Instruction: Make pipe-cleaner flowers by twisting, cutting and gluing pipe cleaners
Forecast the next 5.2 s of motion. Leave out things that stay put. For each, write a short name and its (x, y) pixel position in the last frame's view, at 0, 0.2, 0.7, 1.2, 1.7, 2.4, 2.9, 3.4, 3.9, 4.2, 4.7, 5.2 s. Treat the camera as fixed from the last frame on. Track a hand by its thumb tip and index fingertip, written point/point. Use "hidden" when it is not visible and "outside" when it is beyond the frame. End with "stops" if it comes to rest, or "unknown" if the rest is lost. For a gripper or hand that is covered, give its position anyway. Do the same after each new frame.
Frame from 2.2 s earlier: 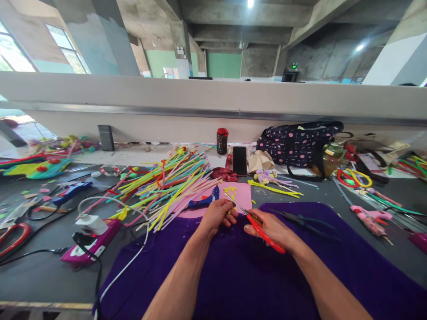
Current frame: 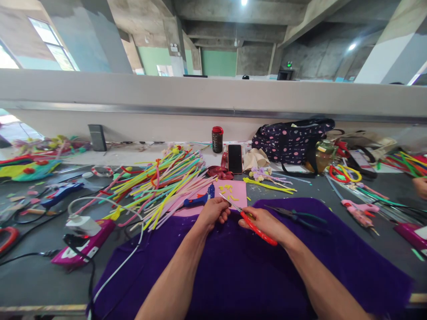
red and yellow handled scissors: (251, 223) (251, 224) (260, 216) (263, 215) (253, 244) (248, 230) stops
left hand: (230, 205)/(229, 207) (231, 207)/(231, 208) (228, 198)/(230, 201) (220, 193)/(220, 187) (216, 191)/(217, 188) (234, 213)/(239, 212) (240, 220)/(242, 220) (243, 226)/(241, 224) stops
right hand: (241, 224)/(240, 219) (242, 222)/(243, 222) (248, 214)/(248, 208) (251, 213)/(250, 199) (258, 256)/(245, 228) (252, 239)/(239, 222) (249, 197)/(250, 198) (235, 200)/(234, 200) (226, 188)/(226, 190) (215, 179)/(216, 179) (223, 180)/(221, 182) (223, 187)/(217, 189)

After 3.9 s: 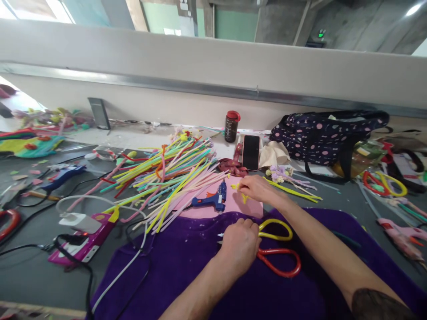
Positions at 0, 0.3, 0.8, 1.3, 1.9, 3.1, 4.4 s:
left hand: (260, 240)/(256, 236) (258, 239)/(255, 237) (258, 238)/(255, 236) (258, 238)/(255, 234) (259, 238)/(255, 234) (180, 191)/(181, 183) (209, 208)/(211, 196)
right hand: (241, 189)/(240, 191) (227, 176)/(228, 176) (237, 178)/(234, 179) (237, 187)/(229, 187) (255, 201)/(252, 201) (220, 272)/(224, 267) (223, 274)/(224, 264)

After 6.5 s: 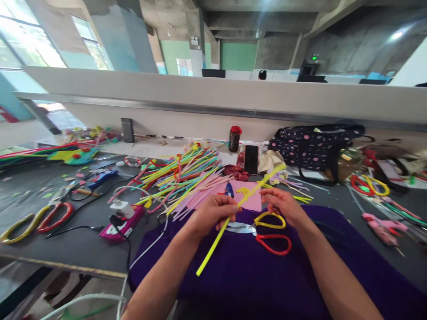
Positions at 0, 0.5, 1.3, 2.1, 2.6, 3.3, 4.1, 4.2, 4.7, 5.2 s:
red and yellow handled scissors: (261, 231) (261, 231) (261, 231) (259, 232) (299, 226) (278, 208) (272, 221) (272, 221) (272, 222) (271, 224)
long yellow pipe cleaner: (234, 213) (257, 236) (228, 253) (219, 250) (219, 251) (224, 245) (238, 247) stops
left hand: (238, 207)/(238, 212) (264, 227)/(259, 233) (260, 214)/(257, 219) (242, 208)/(240, 212) (244, 207)/(243, 210) (248, 207)/(245, 211) (249, 208)/(250, 200) stops
right hand: (266, 197)/(260, 195) (276, 188)/(271, 191) (261, 197)/(256, 201) (275, 235)/(257, 215) (298, 233)/(292, 205) (276, 217)/(269, 198) (266, 223)/(263, 213) stops

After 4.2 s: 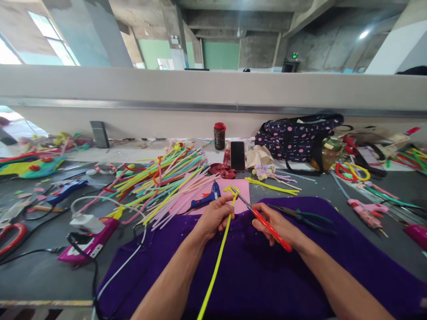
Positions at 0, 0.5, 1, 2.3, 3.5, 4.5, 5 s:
red and yellow handled scissors: (262, 219) (262, 220) (261, 222) (254, 226) (261, 229) (251, 232) (252, 229)
long yellow pipe cleaner: (220, 254) (222, 252) (223, 252) (224, 267) (227, 261) (221, 270) (218, 268)
left hand: (234, 209)/(236, 199) (236, 210)/(237, 200) (236, 210)/(238, 202) (240, 215)/(237, 224) (237, 209)/(237, 209) (236, 215)/(235, 225) (236, 215)/(234, 223)
right hand: (252, 222)/(250, 210) (253, 222)/(249, 210) (251, 224)/(248, 213) (248, 225)/(245, 223) (249, 232)/(248, 219) (246, 228)/(245, 226) (248, 226)/(246, 224)

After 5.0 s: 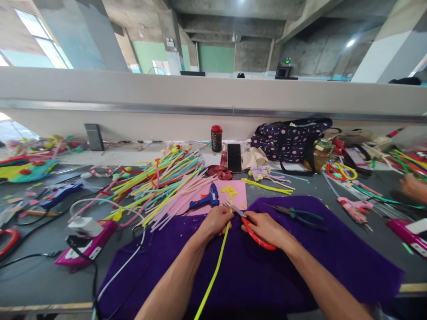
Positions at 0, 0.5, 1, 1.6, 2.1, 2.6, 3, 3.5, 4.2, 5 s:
red and yellow handled scissors: (249, 227) (258, 228) (253, 227) (249, 229) (260, 220) (256, 226) (255, 227) (250, 228) (260, 226) (256, 226)
long yellow pipe cleaner: (218, 266) (219, 257) (221, 255) (217, 262) (216, 256) (218, 254) (216, 256) (217, 250) (215, 245) (216, 245)
left hand: (234, 215)/(232, 223) (232, 203)/(231, 207) (234, 206)/(232, 212) (236, 217)/(235, 223) (232, 207)/(230, 213) (234, 207)/(232, 211) (234, 208)/(232, 213) (235, 218)/(235, 224) (234, 205)/(234, 208) (237, 212)/(234, 218)
right hand: (245, 225)/(244, 223) (248, 232)/(245, 217) (245, 230)/(243, 219) (246, 226)/(245, 225) (251, 220)/(250, 216) (246, 231)/(244, 218) (247, 229)/(247, 225) (246, 225)/(245, 223) (251, 229)/(249, 217) (248, 225)/(247, 223)

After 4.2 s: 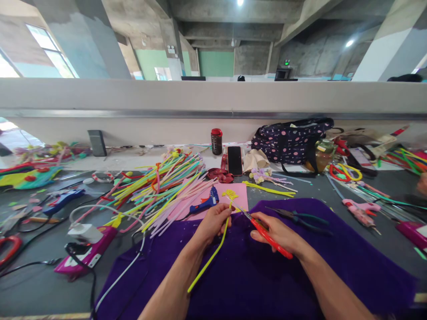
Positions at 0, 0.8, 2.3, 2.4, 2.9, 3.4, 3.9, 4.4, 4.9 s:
red and yellow handled scissors: (262, 231) (258, 231) (257, 232) (257, 232) (251, 234) (261, 227) (257, 233) (256, 233) (251, 229)
long yellow pipe cleaner: (216, 252) (216, 252) (215, 246) (215, 245) (219, 247) (216, 239) stops
left hand: (234, 210)/(235, 212) (238, 216)/(235, 222) (234, 213)/(235, 215) (234, 212)/(234, 216) (233, 220)/(232, 228) (230, 209)/(230, 215) (233, 212)/(233, 217) (234, 210)/(234, 217) (234, 219)/(233, 225)
right hand: (252, 234)/(250, 222) (249, 230)/(248, 228) (248, 235)/(246, 227) (249, 232)/(246, 227) (244, 232)/(246, 232) (251, 229)/(249, 219) (247, 238)/(244, 223) (247, 237)/(244, 223) (245, 227)/(247, 229)

